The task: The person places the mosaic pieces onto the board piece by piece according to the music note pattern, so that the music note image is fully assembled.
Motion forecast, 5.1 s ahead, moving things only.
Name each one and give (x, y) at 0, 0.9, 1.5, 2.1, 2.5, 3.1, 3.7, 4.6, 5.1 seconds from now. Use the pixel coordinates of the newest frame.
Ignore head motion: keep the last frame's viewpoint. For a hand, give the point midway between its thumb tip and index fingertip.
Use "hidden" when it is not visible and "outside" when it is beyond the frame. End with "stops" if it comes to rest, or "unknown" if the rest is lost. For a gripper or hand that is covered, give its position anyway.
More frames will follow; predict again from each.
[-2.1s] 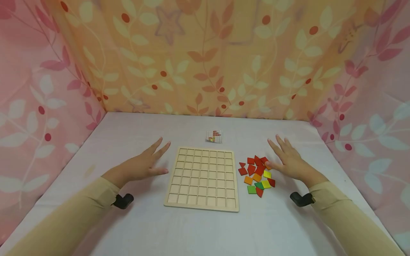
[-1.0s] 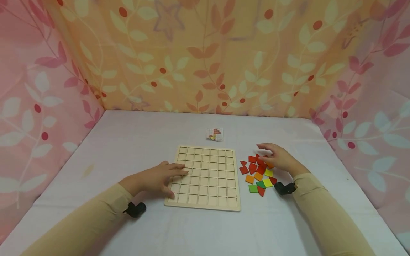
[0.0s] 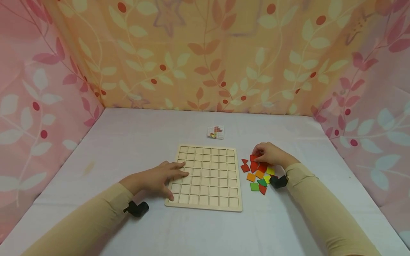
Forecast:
red square tile: (253, 158) (251, 155) (229, 147) (213, 148) (210, 149) (207, 151) stops
right hand: (253, 159) (251, 155) (229, 147) (213, 147) (210, 147) (207, 149) (208, 150) (241, 147) (244, 160)

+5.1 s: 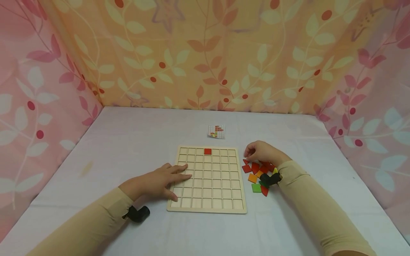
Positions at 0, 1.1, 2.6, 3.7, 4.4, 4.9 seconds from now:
red triangle tile: (245, 161) (245, 162) (222, 149) (216, 152) stops
right hand: (245, 160) (244, 163) (221, 149) (216, 152) stops

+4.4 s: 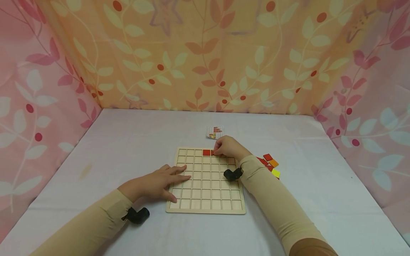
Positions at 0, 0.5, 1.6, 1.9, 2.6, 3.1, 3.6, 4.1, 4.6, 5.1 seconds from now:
red square tile: (254, 168) (254, 168) (254, 168) (254, 167) (254, 167) (241, 157) (218, 155) (208, 158) stops
right hand: (213, 154) (216, 152) (251, 161) (253, 167) (253, 166) (240, 157) (218, 154) (208, 156) (206, 158) (206, 159)

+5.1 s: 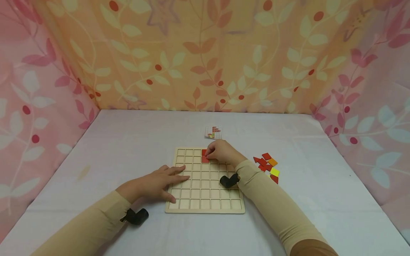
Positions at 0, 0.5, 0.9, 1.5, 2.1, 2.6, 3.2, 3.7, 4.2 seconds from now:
red square tile: (244, 170) (244, 170) (244, 170) (244, 170) (244, 170) (245, 170) (236, 159) (221, 156) (214, 157)
right hand: (205, 158) (207, 155) (223, 152) (242, 165) (245, 170) (244, 169) (235, 159) (221, 156) (215, 155)

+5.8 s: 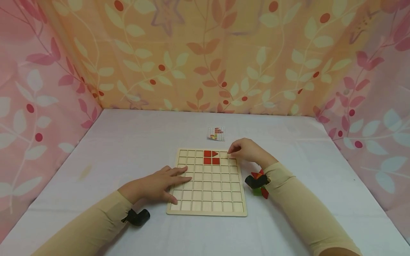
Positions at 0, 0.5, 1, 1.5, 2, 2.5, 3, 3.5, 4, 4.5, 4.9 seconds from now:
red triangle tile: (254, 174) (254, 174) (254, 174) (254, 175) (252, 167) (238, 161) (225, 160) stops
right hand: (229, 156) (246, 161) (254, 174) (255, 177) (253, 169) (238, 161) (225, 160) (224, 162) (223, 162) (238, 155) (252, 157)

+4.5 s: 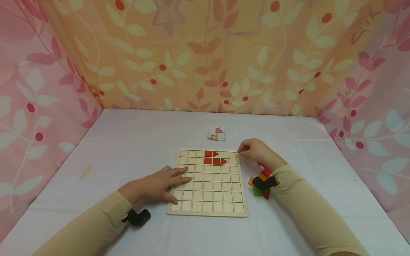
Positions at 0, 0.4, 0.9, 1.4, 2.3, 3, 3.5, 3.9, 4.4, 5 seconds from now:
red square tile: hidden (264, 165) (264, 164) (263, 165) (258, 163) (224, 163) (211, 166) (209, 168) stops
right hand: (238, 155) (253, 158) (265, 164) (264, 167) (258, 161) (225, 161) (211, 164) (209, 166) (208, 167) (214, 165)

